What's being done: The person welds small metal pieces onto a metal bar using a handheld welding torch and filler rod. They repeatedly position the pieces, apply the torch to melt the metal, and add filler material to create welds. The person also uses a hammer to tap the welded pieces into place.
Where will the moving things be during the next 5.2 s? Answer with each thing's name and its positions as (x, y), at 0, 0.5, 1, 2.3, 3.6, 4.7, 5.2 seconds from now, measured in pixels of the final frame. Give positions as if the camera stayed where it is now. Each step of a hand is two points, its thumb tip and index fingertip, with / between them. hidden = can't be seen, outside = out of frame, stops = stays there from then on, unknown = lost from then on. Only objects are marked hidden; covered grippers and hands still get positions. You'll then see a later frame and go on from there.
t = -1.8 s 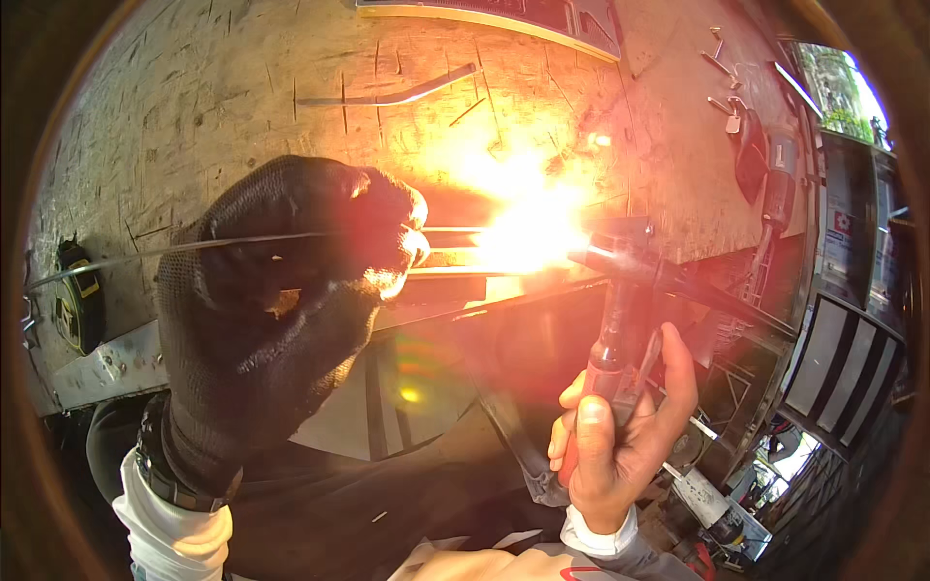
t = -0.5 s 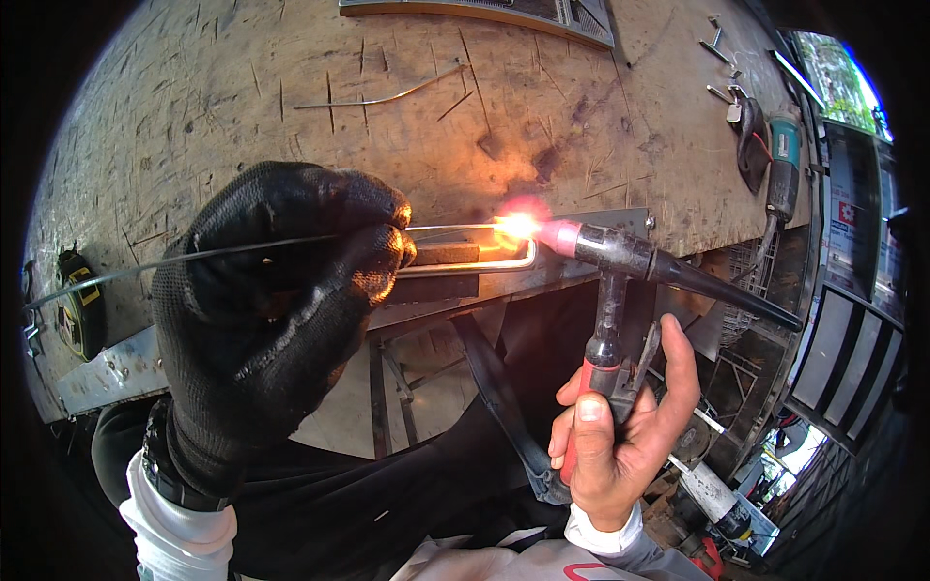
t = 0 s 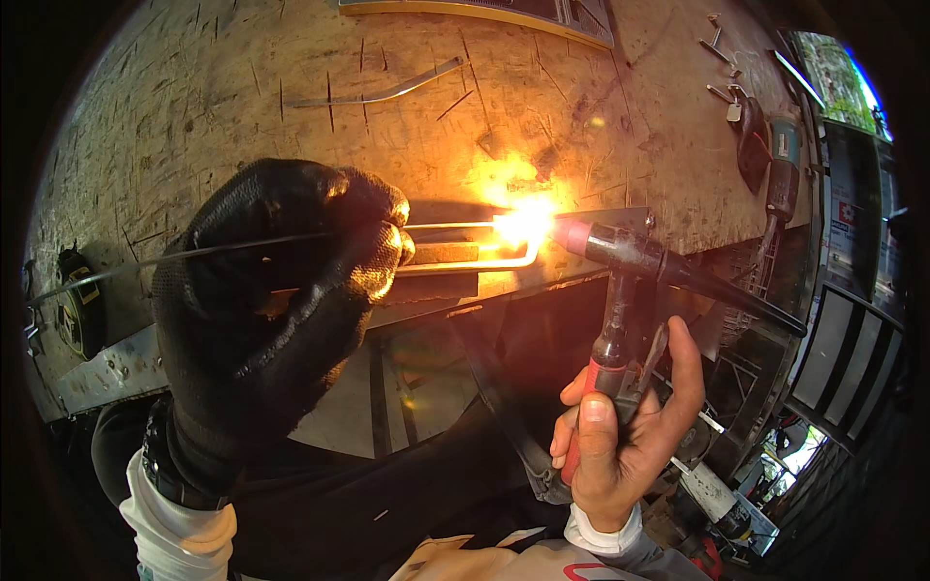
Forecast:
thin filler rod: (269, 241) (265, 238) (258, 240) (258, 240) (260, 239) (249, 227) (251, 214)
left hand: (353, 274)/(352, 190) (352, 266)/(362, 195) (353, 260)/(356, 181) (338, 276)/(338, 205) (357, 267)/(361, 201) (295, 248)/(302, 191) (330, 225)/(333, 177)
right hand: (584, 403)/(657, 328) (576, 401)/(663, 327) (575, 407)/(651, 330) (567, 403)/(624, 339) (565, 408)/(645, 330) (560, 409)/(628, 333) (571, 400)/(649, 324)

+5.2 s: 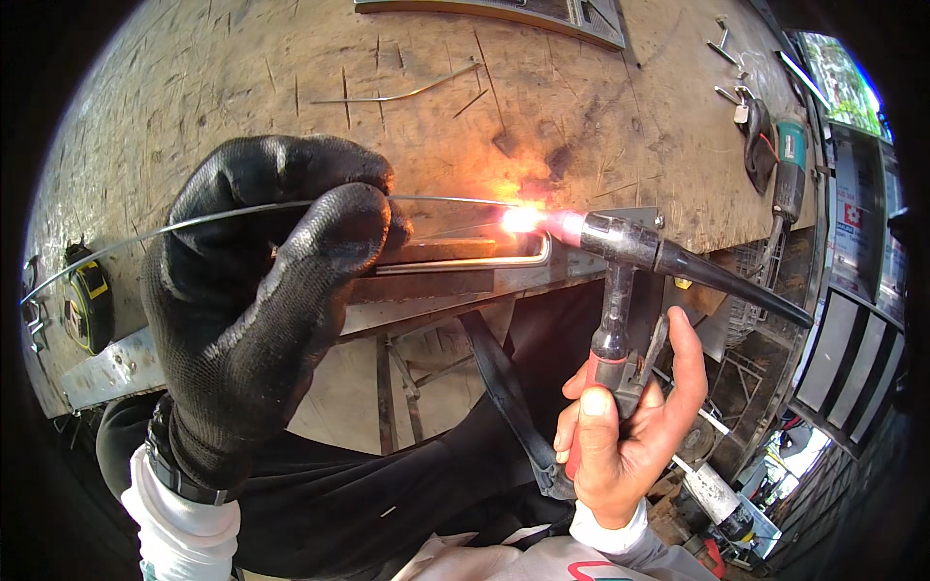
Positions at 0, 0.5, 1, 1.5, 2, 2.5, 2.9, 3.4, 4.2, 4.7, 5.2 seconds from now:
TIG welding torch with red handle: (610, 341) (610, 338) (666, 318) (663, 308) (653, 304) (658, 297) (658, 295) (662, 278) (653, 269) stops
thin filler rod: (276, 206) (266, 199) (123, 129) (145, 101) (168, 77) (168, 77) (168, 77) hidden hidden hidden hidden
J-shaped steel hook: (487, 261) (487, 261) (487, 261) (487, 261) (511, 274) (557, 207) (523, 216) (129, 43) (53, 288) (57, 274) (69, 255)
left hand: (358, 219)/(358, 172) (336, 216)/(339, 172) (144, 126)/(173, 120) (328, 262)/(336, 204) (431, 292)/(423, 227) (496, 231)/(484, 158) (451, 269)/(382, 176) (140, 134)/(149, 115) (64, 281)/(66, 291) (68, 277)/(69, 274) (83, 267)/(84, 272)
right hand: (583, 396)/(658, 322) (607, 381)/(655, 303) (693, 352)/(643, 297) (689, 335)/(643, 281) (680, 328)/(639, 277) (679, 325)/(645, 276) (678, 323)/(644, 273) (680, 298)/(658, 254) (672, 291)/(654, 242) stops

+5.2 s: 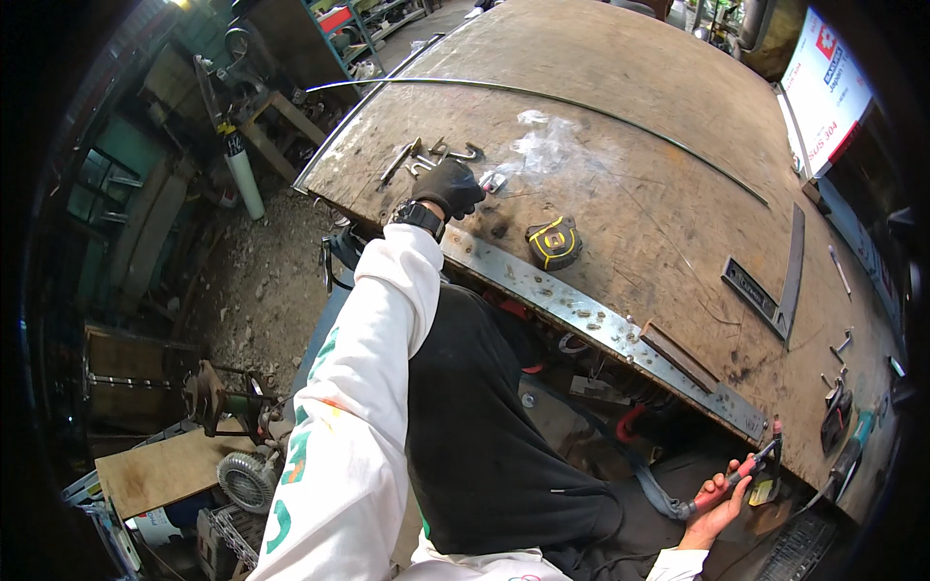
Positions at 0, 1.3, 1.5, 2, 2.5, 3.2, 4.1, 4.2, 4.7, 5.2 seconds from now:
TIG welding torch with red handle: (745, 466) (754, 454) (752, 450) (765, 460) (772, 463) (756, 488) (747, 489) (747, 490) (751, 498) (726, 525)
J-shaped steel hook: (484, 184) (456, 213) (454, 213) (429, 220) (433, 200) (440, 168) stops
left hand: (476, 200)/(469, 202) (457, 196)/(463, 207) (455, 197)/(458, 207) (389, 213)/(383, 216) (378, 204)/(374, 204) (420, 184)/(425, 173) (659, 417)/(685, 402) (666, 416)/(691, 399) (705, 452)/(724, 434) (686, 399)/(689, 386)
right hand: (752, 478)/(753, 455) (752, 476)/(759, 446) (750, 473)/(756, 444) (753, 492)/(758, 459) (754, 493)/(763, 460) (749, 501)/(759, 474) (738, 500)/(745, 472) (737, 500)/(743, 473) (741, 511)/(748, 486) (681, 562)/(676, 553)

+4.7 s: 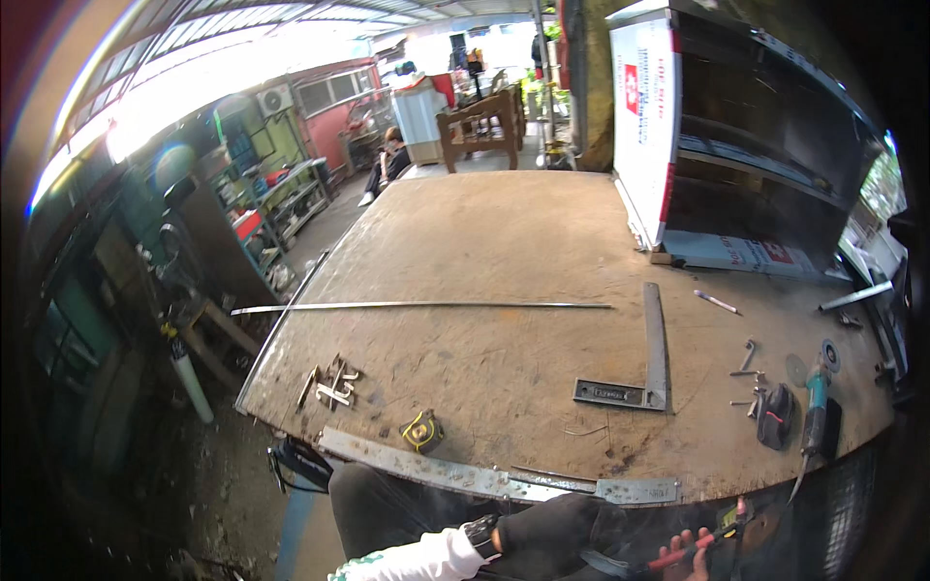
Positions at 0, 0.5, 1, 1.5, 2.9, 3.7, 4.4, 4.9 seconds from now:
TIG welding torch with red handle: (703, 542) (691, 573) outside outside outside outside outside hidden
J-shaped steel hook: hidden hidden hidden hidden hidden (575, 487) (592, 476) (595, 476)
short steel pin: (741, 402) (741, 402) (741, 402) hidden (684, 442) (538, 570) (582, 523) (608, 489)
left hand: (600, 540)/(621, 518) (550, 512)/(562, 498) (526, 526)/(542, 514) (533, 535)/(541, 523) (555, 530)/(564, 523) (539, 504)/(549, 491) (567, 477)/(570, 473) (571, 473)/(572, 468)
right hand: (709, 552)/(706, 531) outside outside (731, 413)/(731, 399) (708, 448)/(701, 455) (548, 564)/(551, 560) (628, 512)/(635, 500) (622, 495)/(622, 484)

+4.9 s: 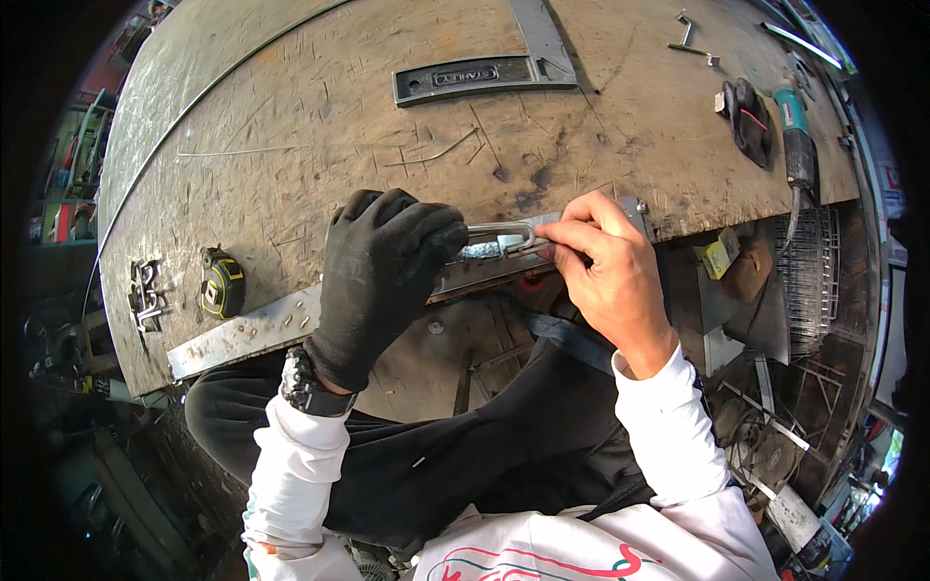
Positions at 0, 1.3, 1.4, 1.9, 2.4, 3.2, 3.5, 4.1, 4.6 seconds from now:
TIG welding torch with red handle: hidden hidden hidden hidden hidden (685, 386) (686, 382) (751, 323) (794, 236)
thin filler rod: (288, 148) (288, 148) (288, 148) (288, 148) (287, 149) (286, 151) (262, 163) (201, 201) (249, 287)
left hand: (446, 237)/(445, 226) (459, 258)/(459, 219) (463, 265)/(465, 220) (454, 268)/(455, 219) (396, 245)/(393, 199) (321, 142)/(329, 132) (236, 58)/(259, 16) (240, 175)/(255, 124) (322, 195)/(361, 184)
right hand: (556, 246)/(549, 227) (553, 244)/(554, 234) (556, 247)/(556, 235) (555, 239)/(554, 223) (604, 262)/(604, 232) (695, 387)/(665, 421) (692, 371)/(670, 400) (739, 337)/(716, 313) (798, 272)/(755, 227)

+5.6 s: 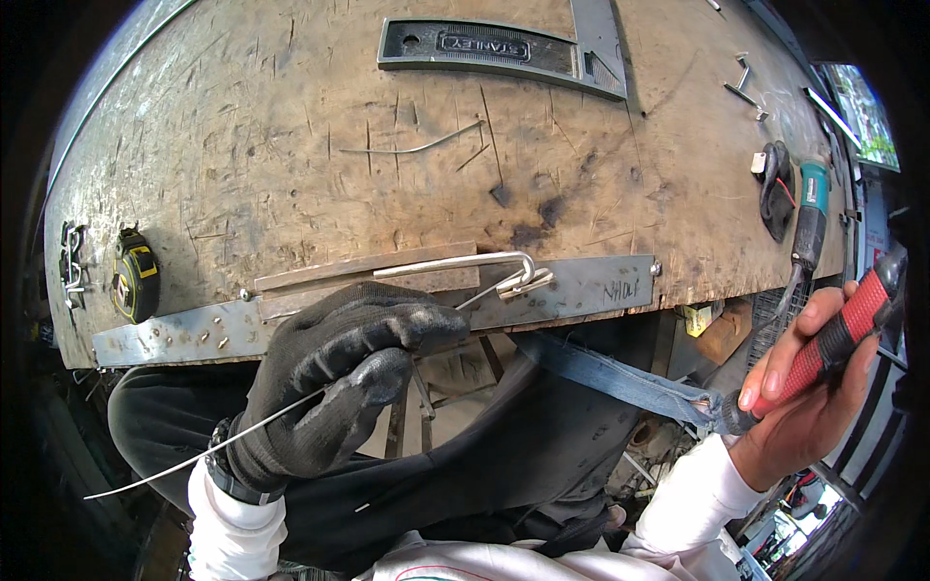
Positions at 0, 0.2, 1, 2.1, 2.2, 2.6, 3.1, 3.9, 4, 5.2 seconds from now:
TIG welding torch with red handle: (857, 314) (850, 305) (880, 380) (667, 353) (665, 351) (664, 352) (669, 353) hidden hidden hidden
thin filler rod: (298, 404) (299, 396) (313, 398) (327, 401) (328, 401) (328, 400) (328, 400) (328, 401) (327, 403) (339, 394)
left hand: (396, 359)/(436, 327) (394, 357)/(438, 332) (405, 380)/(430, 343) (415, 373)/(440, 339) (419, 374)/(440, 339) (409, 375)/(437, 344) (412, 379)/(438, 342) (402, 390)/(410, 345) (393, 386)/(406, 345) (422, 385)/(428, 340)
right hand: (876, 355)/(843, 272) (872, 343)/(832, 269) (877, 407)/(894, 334) (666, 403)/(707, 306) (667, 403)/(706, 306) (663, 402)/(694, 310) (665, 406)/(713, 309) (661, 407)/(690, 317) (663, 404)/(686, 316) (658, 404)/(707, 311)

